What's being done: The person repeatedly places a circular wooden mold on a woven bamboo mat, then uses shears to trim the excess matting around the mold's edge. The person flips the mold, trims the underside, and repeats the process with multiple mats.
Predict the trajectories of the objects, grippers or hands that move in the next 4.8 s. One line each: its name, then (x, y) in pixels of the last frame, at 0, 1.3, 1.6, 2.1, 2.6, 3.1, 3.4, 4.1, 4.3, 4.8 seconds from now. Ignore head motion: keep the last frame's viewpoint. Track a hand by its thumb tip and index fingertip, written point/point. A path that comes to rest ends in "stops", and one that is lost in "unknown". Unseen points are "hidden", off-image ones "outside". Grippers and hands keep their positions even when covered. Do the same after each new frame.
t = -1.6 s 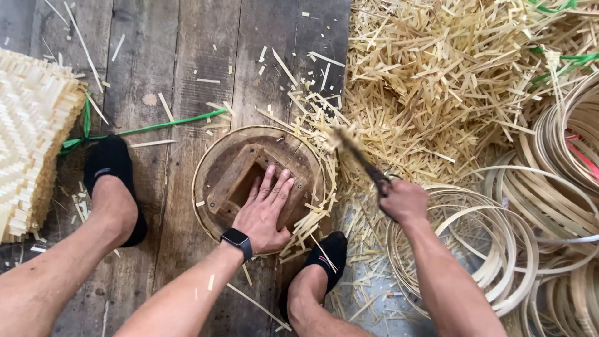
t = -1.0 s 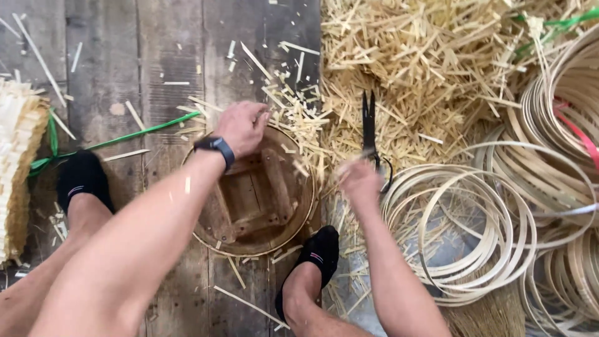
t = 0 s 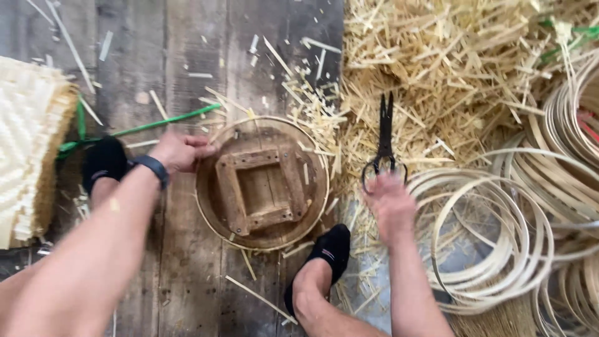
round wooden mold: (263, 183) (217, 251) outside (305, 236) (227, 219) (202, 204) (202, 204) (202, 204) (202, 204) hidden
round woven bamboo tray: (263, 183) (263, 154) (249, 162) outside hidden hidden hidden hidden hidden hidden
woven bamboo mat: (23, 150) (23, 150) (23, 150) (23, 150) outside outside (272, 158) (260, 175) (289, 176) (271, 179)
left hand: (216, 152)/(209, 148) (247, 213)/(223, 189) (205, 206)/(215, 213) (193, 123)/(169, 108) outside outside (248, 243)/(267, 217) (204, 183)/(191, 182) (257, 227)/(260, 227) (216, 184)/(200, 178)
right hand: (387, 179)/(384, 178) (288, 177)/(283, 148) (399, 204)/(370, 181) (385, 203)/(364, 180) (358, 177)/(327, 164) (355, 196)/(361, 185) (348, 182)/(335, 177) (268, 211)/(278, 176) (268, 216)/(274, 181) (280, 213)/(283, 181)

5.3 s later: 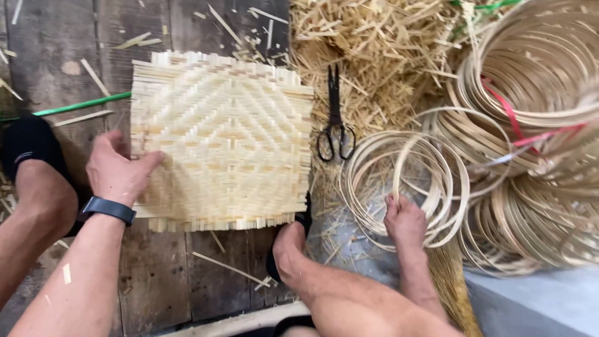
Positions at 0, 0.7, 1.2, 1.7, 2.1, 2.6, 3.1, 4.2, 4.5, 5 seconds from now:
woven bamboo mat: (221, 140) (177, 201) (177, 201) (177, 201) (177, 201) (184, 198) (179, 201) (185, 115) (194, 116) (198, 125)
thin bamboo hoop: (431, 192) (268, 115) (238, 155) (224, 126) (222, 140) (222, 145) (222, 144) (228, 153) (229, 159) (224, 156)
left hand: (160, 154)/(123, 137) (106, 73)/(142, 87) (98, 112)/(93, 135) (88, 115)/(110, 138) (141, 141)/(135, 136) (147, 154)/(138, 152) (146, 155)/(141, 152) (227, 78)/(226, 86) (222, 81)/(216, 89) (187, 84)/(181, 109)
right hand: (390, 196)/(392, 199) (366, 137)/(395, 81) (367, 92)/(372, 128) (345, 114)/(333, 131) (297, 142)/(296, 129) (292, 143)/(295, 137) (292, 139)/(295, 137) (247, 94)/(246, 87) (255, 88)/(252, 101) (275, 98)/(273, 128)

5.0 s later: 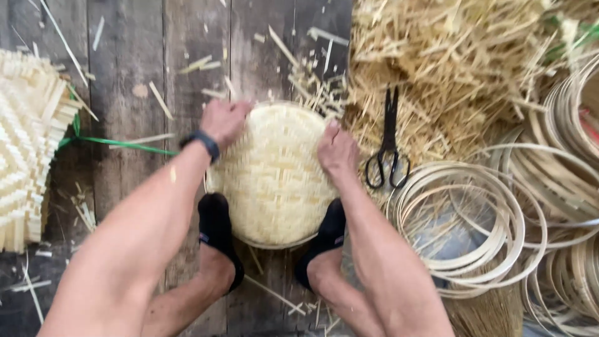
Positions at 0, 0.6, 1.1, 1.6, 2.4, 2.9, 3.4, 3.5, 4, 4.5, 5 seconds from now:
round wooden mold: hidden hidden (283, 152) (260, 161) (257, 161) (258, 155) (263, 157) (264, 157) (274, 164) (269, 151) (281, 160)
black shears: (388, 143) (388, 143) (388, 143) (388, 143) (385, 159) (349, 177) (357, 166) (350, 159) (338, 139) (366, 156) (371, 155)
woven bamboo mat: (276, 173) (281, 186) (288, 181) (257, 160) (250, 157) (253, 153) (257, 154) (258, 153) (271, 161) (265, 144) (283, 154)
thin bamboo hoop: (276, 175) (282, 157) (283, 152) (260, 161) (257, 161) (258, 155) (263, 157) (264, 157) (274, 164) (269, 151) (281, 160)
left hand: (249, 102)/(240, 126) (170, 103)/(187, 108) (221, 128)/(220, 132) (250, 165)/(204, 133) (268, 155)/(266, 113) (277, 197)/(294, 154) (270, 204)/(297, 163) (274, 207)/(300, 168) (273, 221)/(301, 187) (298, 214)/(287, 184) (298, 218)/(280, 194)
right hand: (333, 121)/(327, 150) (384, 135)/(381, 121) (357, 163)/(359, 152) (279, 155)/(303, 116) (375, 195)/(402, 177) (345, 198)/(365, 197) (367, 176)/(376, 186) (357, 174)/(370, 179) (349, 159)/(367, 158) (366, 180)/(388, 175) (385, 166)/(396, 178)

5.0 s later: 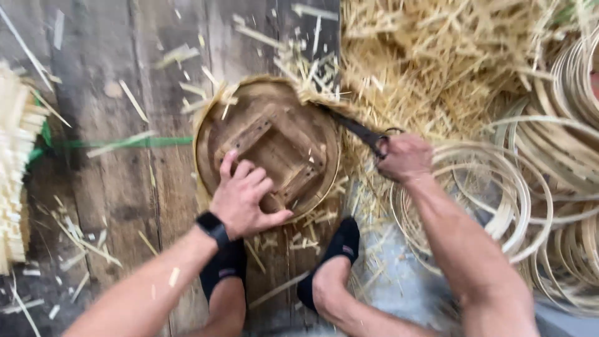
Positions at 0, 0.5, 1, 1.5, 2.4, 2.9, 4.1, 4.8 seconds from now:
round wooden mold: (268, 150) (271, 157) (271, 160) (269, 158) (266, 148) (265, 154) (256, 163) (268, 153)
black shears: (367, 136) (373, 141) (373, 141) (373, 146) (371, 140) (366, 139) (338, 117) (372, 154)
woven bamboo mat: (268, 148) (269, 156) (269, 158) (269, 155) (267, 145) (267, 153) (256, 163) (268, 153)
thin bamboo hoop: (268, 150) (271, 157) (271, 160) (269, 158) (266, 148) (265, 154) (256, 163) (268, 153)
left hand: (291, 212)/(269, 187) (280, 202)/(269, 173) (247, 179)/(228, 128) (304, 205)/(282, 149) (252, 208)/(263, 172) (282, 221)/(275, 190) (255, 221)/(244, 198) (297, 217)/(282, 185)
right hand: (382, 146)/(395, 159) (390, 145)/(399, 154) (386, 149)/(399, 151) (387, 151)/(398, 156) (385, 150)/(395, 158) (374, 147)/(389, 156) (359, 131)/(373, 119) (372, 170)/(392, 169)

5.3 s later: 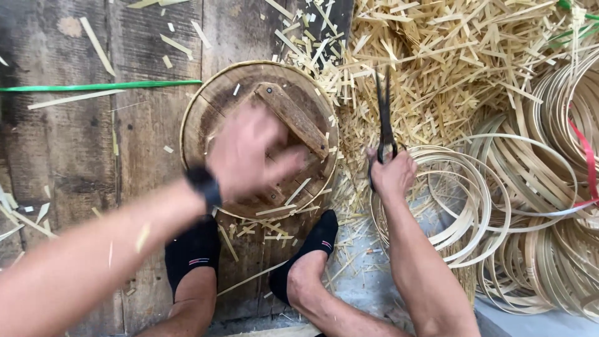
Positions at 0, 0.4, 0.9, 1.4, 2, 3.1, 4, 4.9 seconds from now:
round wooden mold: (259, 140) (264, 132) (249, 134) (230, 132) (224, 135) (231, 139) (236, 153) (300, 242)
black shears: (386, 131) (376, 111) (380, 113) (332, 144) (377, 115) (404, 156) stops
woven bamboo mat: (259, 140) (264, 133) (249, 135) (230, 132) (224, 135) (228, 142) (234, 157) hidden
thin bamboo hoop: (259, 140) (264, 133) (249, 135) (230, 132) (224, 135) (228, 142) (234, 157) hidden
left hand: (299, 156)/(276, 140) (319, 66)/(291, 56) (259, 48)/(261, 54) (214, 50)/(209, 44) (258, 27)/(250, 55) (145, 132)/(138, 130) (143, 144)/(155, 150) (225, 131)/(250, 142)
right hand: (373, 149)/(389, 162) (334, 137)/(332, 137) (366, 149)/(384, 139) (334, 164)/(349, 167) (349, 139)/(371, 127) (308, 172)/(308, 170) (200, 208)/(233, 182) (405, 223)/(404, 182)

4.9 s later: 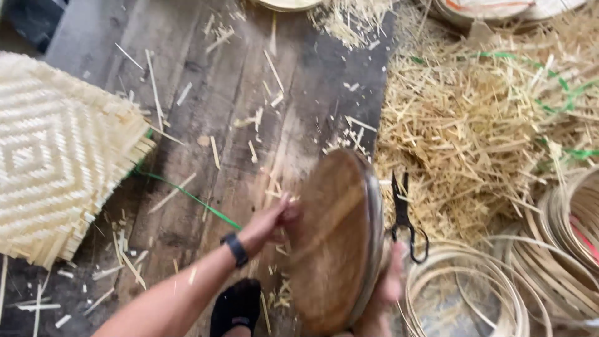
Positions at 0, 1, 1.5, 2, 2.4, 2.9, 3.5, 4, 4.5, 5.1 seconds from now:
round wooden mold: (335, 243) (300, 212) (300, 212) (300, 212) (300, 212) (300, 212) hidden hidden hidden hidden
woven bamboo mat: (42, 154) (8, 164) outside outside outside (41, 170) (299, 214) (298, 214) (290, 215) (288, 203)
left hand: (287, 196)/(297, 210) (128, 183)/(110, 184) (89, 210)/(56, 188) (76, 188)/(56, 186) (77, 183)/(65, 184) (80, 122)/(76, 132) (233, 189)/(210, 178) (251, 212)/(245, 210) (237, 203)/(226, 194) (229, 196)/(218, 184)
right hand: (400, 250)/(402, 234) (356, 266)/(340, 270) (356, 227)/(343, 227) (352, 219)/(342, 218) (331, 210)/(321, 209) (377, 221)/(364, 220) (340, 225)/(347, 223) (283, 243)/(292, 215) (287, 244)/(298, 213) (402, 299)/(421, 289)

